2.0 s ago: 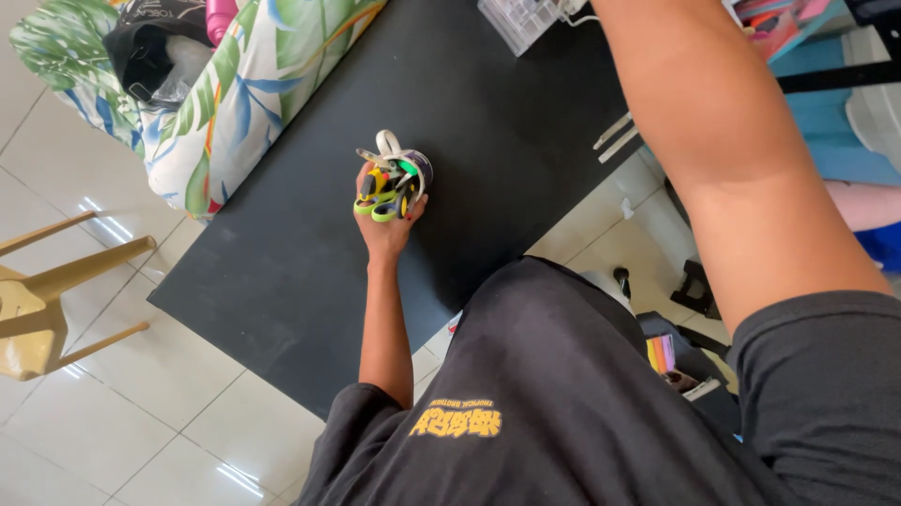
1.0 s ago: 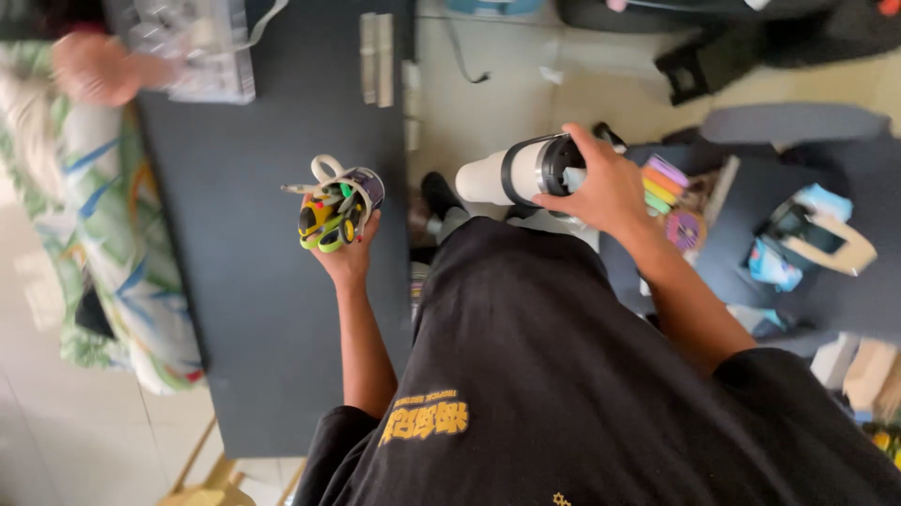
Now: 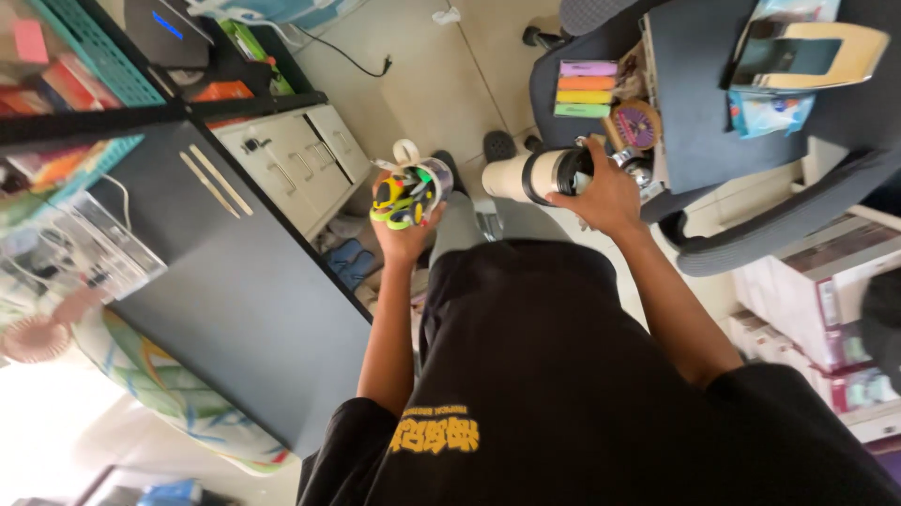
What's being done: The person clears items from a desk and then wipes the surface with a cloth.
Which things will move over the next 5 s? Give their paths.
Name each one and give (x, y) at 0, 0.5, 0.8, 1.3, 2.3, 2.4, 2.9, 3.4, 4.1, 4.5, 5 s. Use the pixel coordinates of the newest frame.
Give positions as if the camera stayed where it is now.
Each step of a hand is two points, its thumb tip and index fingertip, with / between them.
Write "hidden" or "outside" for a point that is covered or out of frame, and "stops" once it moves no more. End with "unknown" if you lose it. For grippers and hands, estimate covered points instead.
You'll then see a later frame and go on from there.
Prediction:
pen cup with scissors and pens: (412, 191) (412, 115) (415, 76) (437, 53) (449, 67) (457, 84) stops
white tumbler with black lid: (538, 176) (494, 126) (479, 94) (486, 59) (482, 56) (494, 70) stops
clear plastic organizer with pink mini fan: (82, 260) (82, 260) (82, 260) (82, 260) (82, 260) (82, 260) (82, 260) (82, 260) (142, 296) (174, 299) (228, 302)
white charger with cable: (118, 204) (118, 204) hidden hidden hidden hidden hidden hidden (140, 263) (198, 277) (278, 288)
pink and pale blue cloth: (558, 174) (552, 166) (521, 120) (515, 93) (488, 63) (488, 63) (442, 180) (396, 171) (123, 263) (184, 280) (251, 266)
left hand: (444, 207)/(396, 170) (438, 140)/(403, 111) (407, 88)/(412, 79) (452, 74)/(433, 50) (459, 97)/(436, 63) (455, 109)/(429, 77) (387, 174)/(377, 164) (162, 300)/(116, 361) (173, 283)/(126, 323) (225, 304)/(187, 339) (282, 322)/(222, 333)
right hand: (548, 201)/(588, 139) (492, 153)/(517, 103) (472, 116)/(485, 66) (480, 84)/(496, 42) (475, 75)/(500, 24) (477, 75)/(501, 24) (437, 184)/(430, 144) (385, 180)/(389, 169) (117, 269)/(102, 257) (174, 281)/(128, 263) (200, 269)/(200, 239)

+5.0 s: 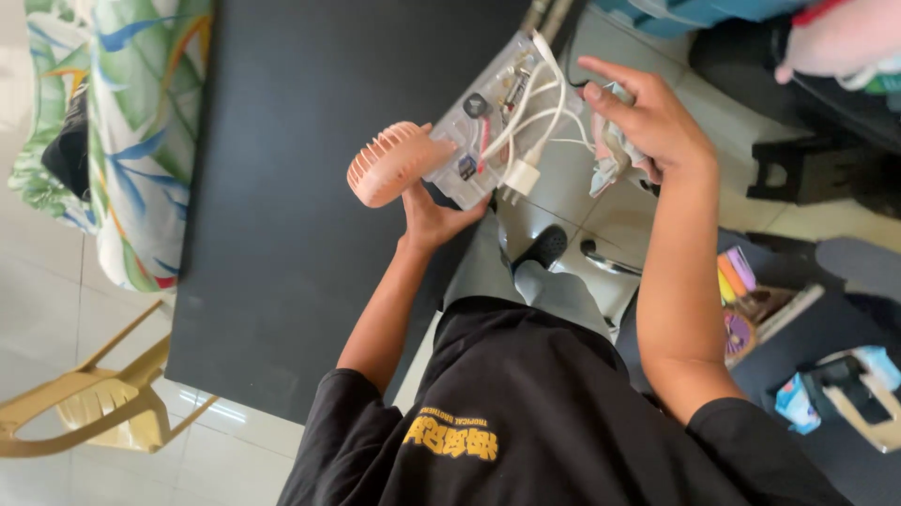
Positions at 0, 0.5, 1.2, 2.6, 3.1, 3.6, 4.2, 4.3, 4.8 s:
clear plastic organizer with pink mini fan: (486, 124) (665, 259) (717, 274) (580, 165) stops
white charger with cable: (525, 166) (661, 295) hidden (631, 209) (616, 201) (612, 214) (589, 215) (606, 220) (657, 214)
pink and pale blue cloth: (611, 143) (728, 313) (713, 362) (577, 211) (622, 216) (579, 236) (581, 286) (582, 305) (625, 309)
left hand: (486, 194)/(439, 139) (619, 311)/(598, 253) (657, 314)/(651, 245) (550, 180)/(558, 141) (546, 175)/(560, 135) (542, 201)/(529, 175) (581, 205)/(575, 198) (600, 205)/(597, 187) (663, 226)/(666, 185)
right hand: (589, 89)/(585, 57) (747, 266)/(716, 241) (741, 330)/(717, 298) (592, 192)/(592, 180) (617, 204)/(616, 208) (582, 227)/(608, 234) (597, 267)/(596, 264) (597, 286)/(598, 284) (656, 288)/(657, 284)

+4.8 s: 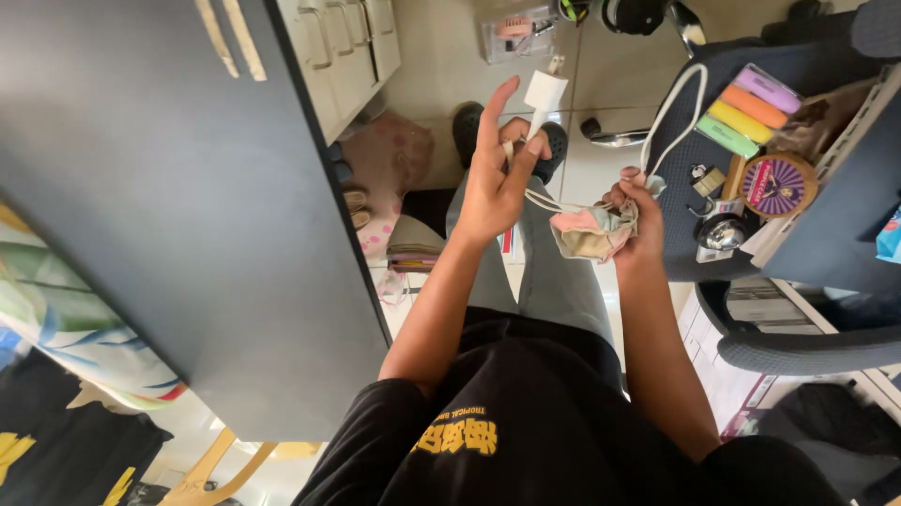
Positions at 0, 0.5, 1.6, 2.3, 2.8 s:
white charger with cable: (539, 119) (546, 147) (540, 17) (533, 13) (560, 42)
pink and pale blue cloth: (594, 229) (566, 225) (532, 188) (541, 190) (547, 192)
left hand: (534, 145)/(510, 84) (554, 222)/(535, 124) (542, 39)/(534, 12) (545, 42)/(528, 12) (528, 108)/(497, 88)
right hand: (625, 186)/(626, 178) (578, 166)/(572, 172) (522, 175)/(522, 162) (514, 186)/(516, 185) (547, 177)/(547, 174)

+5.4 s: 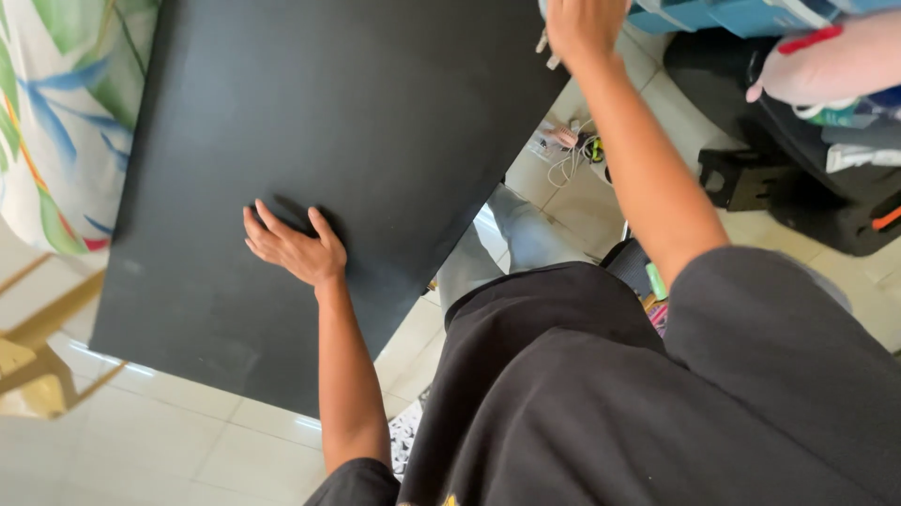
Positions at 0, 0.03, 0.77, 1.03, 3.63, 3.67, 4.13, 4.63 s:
pink and pale blue cloth: (534, 24) (534, 17) (615, 56) (511, 125) hidden hidden hidden hidden
left hand: (311, 206)/(254, 205) (310, 205)/(253, 204) (289, 379)/(271, 395) (309, 420)/(311, 391) (288, 410)/(306, 398) (288, 409)/(306, 397) (235, 350)/(198, 373) (224, 360)/(189, 375)

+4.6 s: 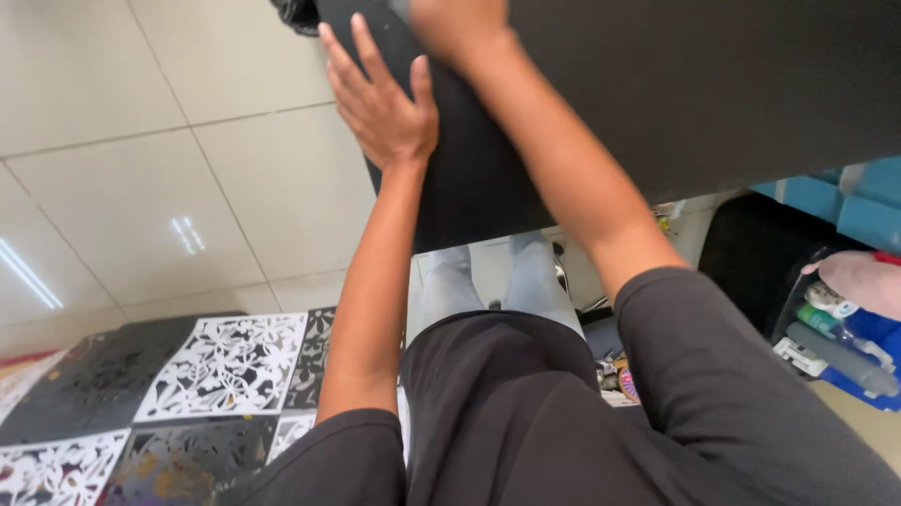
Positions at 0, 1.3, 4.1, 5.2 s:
pink and pale blue cloth: hidden outside outside (437, 126)
left hand: (422, 59)/(354, 23) (433, 75)/(367, 47) (394, 64)/(338, 69) (452, 18)/outside
right hand: (405, 22)/(409, 12) outside outside (605, 146)/(643, 100)

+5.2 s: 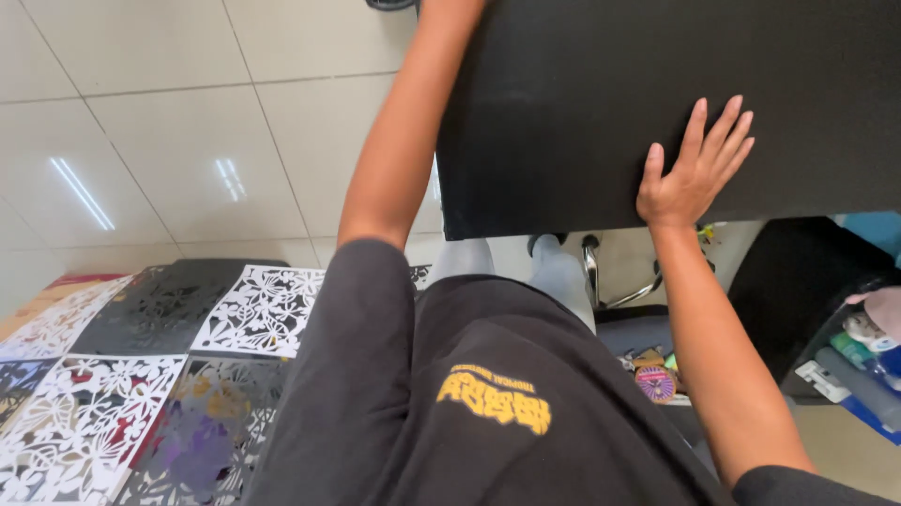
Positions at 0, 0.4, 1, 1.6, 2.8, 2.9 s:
pink and pale blue cloth: (492, 113) (484, 169) (471, 121) (455, 62) (441, 37) (439, 52)
left hand: (522, 10)/outside (523, 169)/(502, 119) unknown

